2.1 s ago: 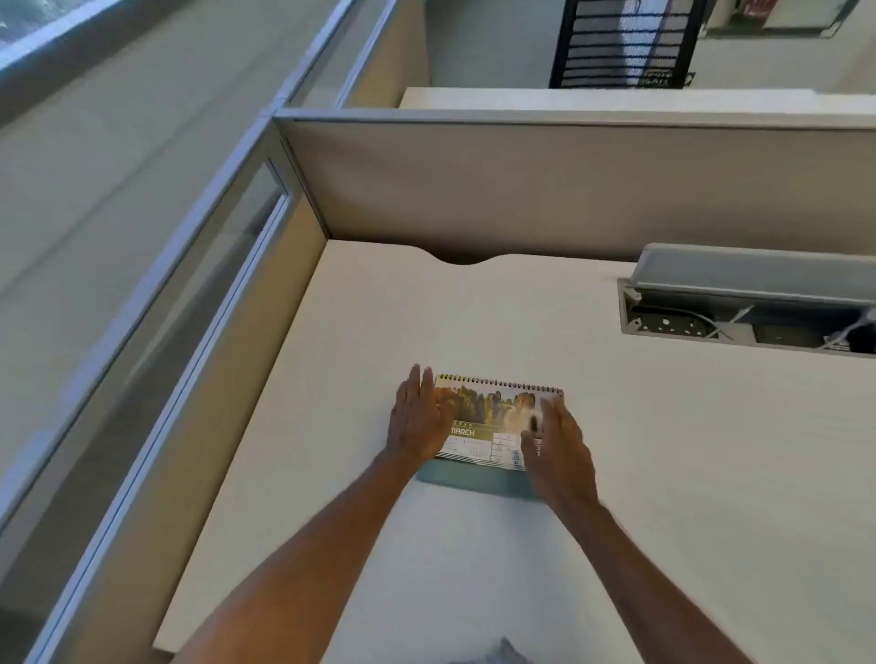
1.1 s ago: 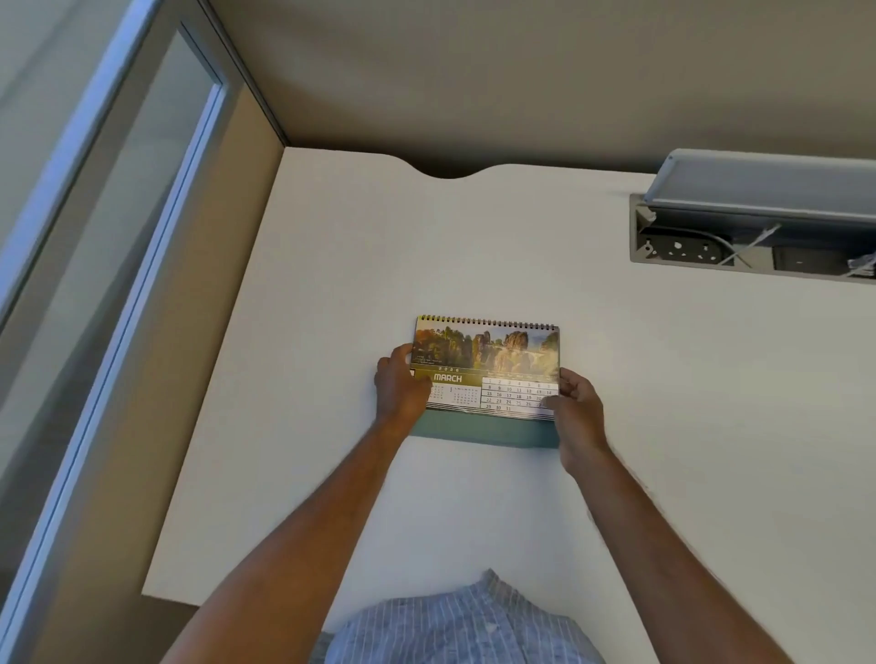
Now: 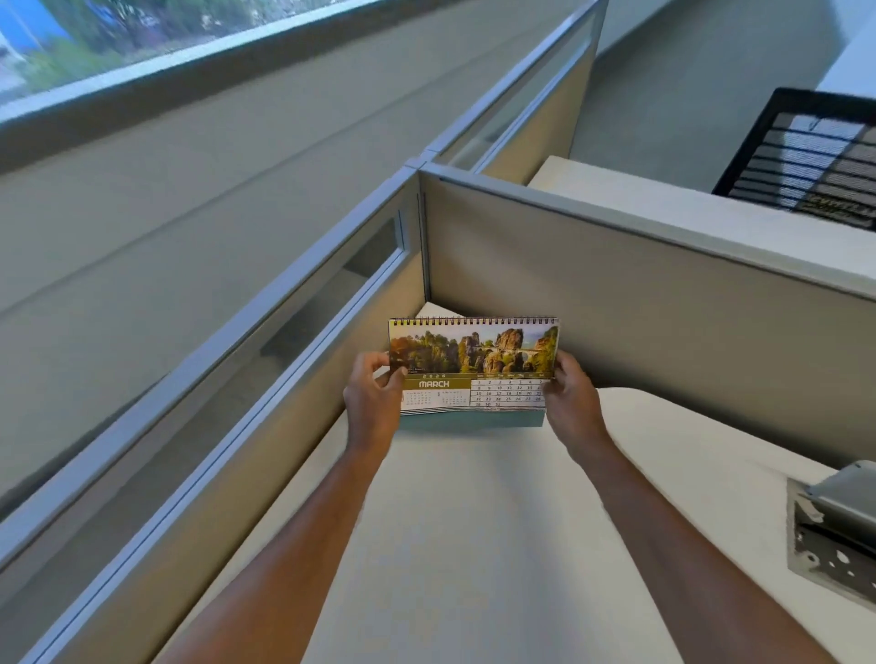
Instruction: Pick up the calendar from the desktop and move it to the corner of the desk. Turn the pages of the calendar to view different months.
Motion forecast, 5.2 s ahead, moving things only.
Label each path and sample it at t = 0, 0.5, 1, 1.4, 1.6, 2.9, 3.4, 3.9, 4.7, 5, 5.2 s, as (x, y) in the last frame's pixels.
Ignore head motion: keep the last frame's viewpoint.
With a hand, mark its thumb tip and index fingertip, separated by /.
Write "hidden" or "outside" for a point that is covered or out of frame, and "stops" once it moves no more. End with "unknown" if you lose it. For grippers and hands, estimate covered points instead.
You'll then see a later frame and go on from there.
spiral-bound desk calendar: (472, 371) (457, 357) (455, 359) (461, 369) (461, 366) (456, 359) (460, 359) (460, 364) (458, 362) (449, 356) (449, 351)
left hand: (399, 370)/(392, 363) (393, 369)/(386, 361) (378, 335)/(376, 327) (378, 324)/(381, 326) (379, 326)/(384, 323) (378, 319)/(378, 321) (377, 323)/(386, 329) (379, 323)/(385, 332) (374, 314)/(390, 325) (379, 338)/(390, 327) (384, 325)/(388, 323)
right hand: (541, 378)/(534, 355) (510, 368)/(515, 345) (516, 390)/(533, 372) (530, 361)/(519, 370) (532, 338)/(517, 350) (531, 333)/(520, 319) (514, 400)/(526, 373) (519, 394)/(529, 393) (542, 341)/(540, 335) (594, 288)/(546, 285) (539, 285)/(530, 273)

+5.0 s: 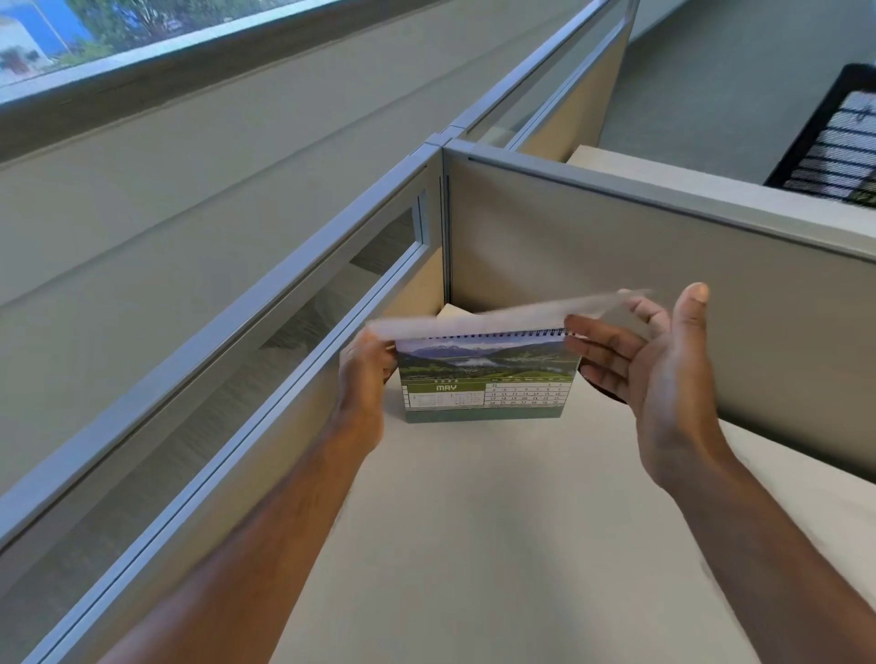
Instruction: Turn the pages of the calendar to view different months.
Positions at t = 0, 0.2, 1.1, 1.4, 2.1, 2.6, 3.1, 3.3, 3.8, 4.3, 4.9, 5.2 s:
spiral-bound desk calendar: (485, 375) (484, 368) (477, 375) (477, 373) (491, 374) (493, 379) (493, 383) (497, 391) (488, 374) stops
left hand: (396, 349)/(410, 336) (403, 333)/(407, 331) (401, 323)/(411, 327) (402, 325)/(412, 334) (402, 328)/(412, 336) (402, 329)/(412, 338) (404, 328)/(413, 332) (402, 327)/(415, 331) (407, 336)/(420, 333) (414, 324)/(414, 331) stops
right hand: (692, 293)/(614, 287) (610, 287)/(593, 272) (555, 354)/(528, 326) (553, 348)/(534, 317) (546, 424)/(568, 392) (562, 410)/(578, 409) (576, 410)/(581, 412) (587, 400)/(597, 379) (619, 299)/(606, 287) (536, 353)/(536, 310) (485, 345)/(473, 320) (517, 338)/(532, 325)

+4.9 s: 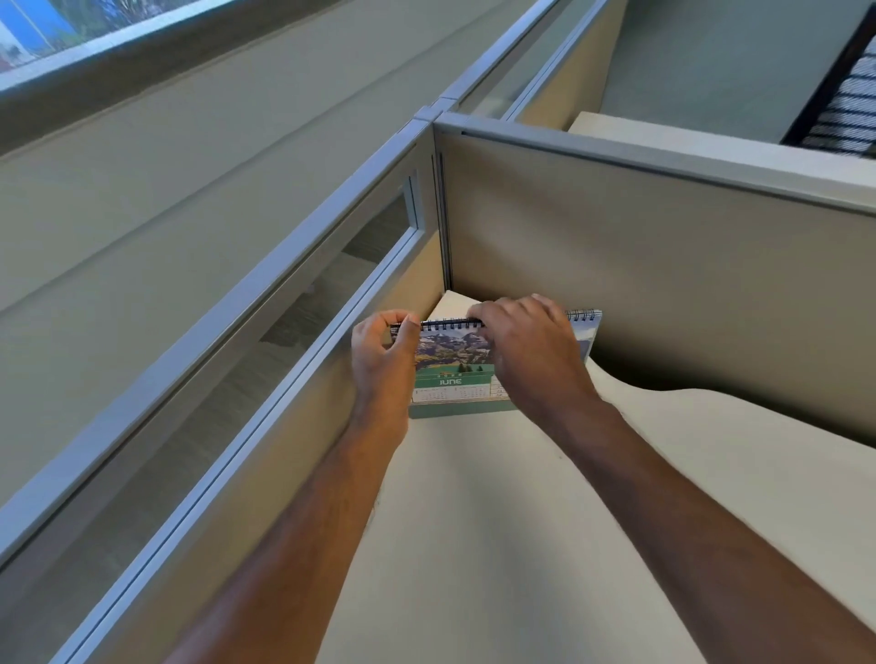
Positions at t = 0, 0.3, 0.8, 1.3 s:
left hand: (408, 313)/(413, 316) (406, 316)/(412, 324) (414, 325)/(413, 321) (417, 345)/(406, 313)
right hand: (487, 337)/(473, 311) (522, 328)/(537, 312) (571, 328)/(575, 325) (575, 343)/(594, 313)

